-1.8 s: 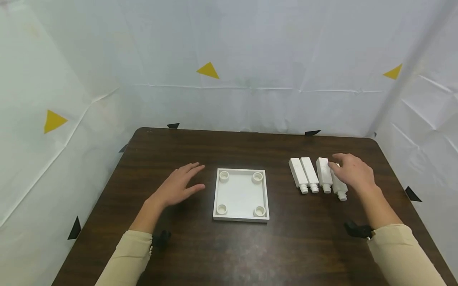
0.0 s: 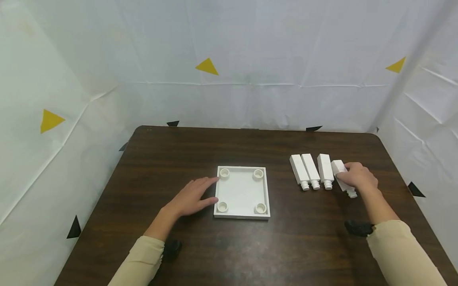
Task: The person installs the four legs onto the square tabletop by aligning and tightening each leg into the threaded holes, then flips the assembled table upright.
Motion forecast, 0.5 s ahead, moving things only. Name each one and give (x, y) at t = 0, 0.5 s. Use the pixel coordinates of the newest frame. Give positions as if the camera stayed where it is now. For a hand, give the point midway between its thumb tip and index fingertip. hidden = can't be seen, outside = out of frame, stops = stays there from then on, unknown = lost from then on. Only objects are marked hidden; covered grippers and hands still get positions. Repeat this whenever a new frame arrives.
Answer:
white square table leg: (343, 177) (336, 159)
right hand: (340, 170) (331, 151)

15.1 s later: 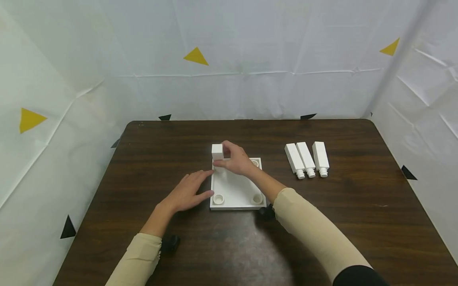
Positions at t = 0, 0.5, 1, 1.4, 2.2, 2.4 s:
right hand: (218, 157) (218, 153) (219, 157) (219, 158) (223, 157) (238, 148)

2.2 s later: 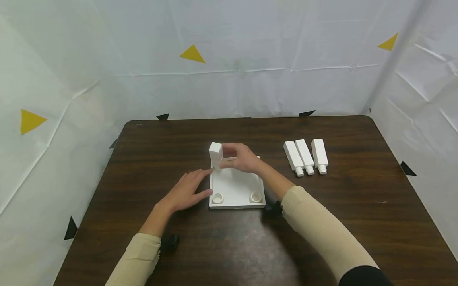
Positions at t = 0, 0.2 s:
right hand: (222, 156) (236, 147)

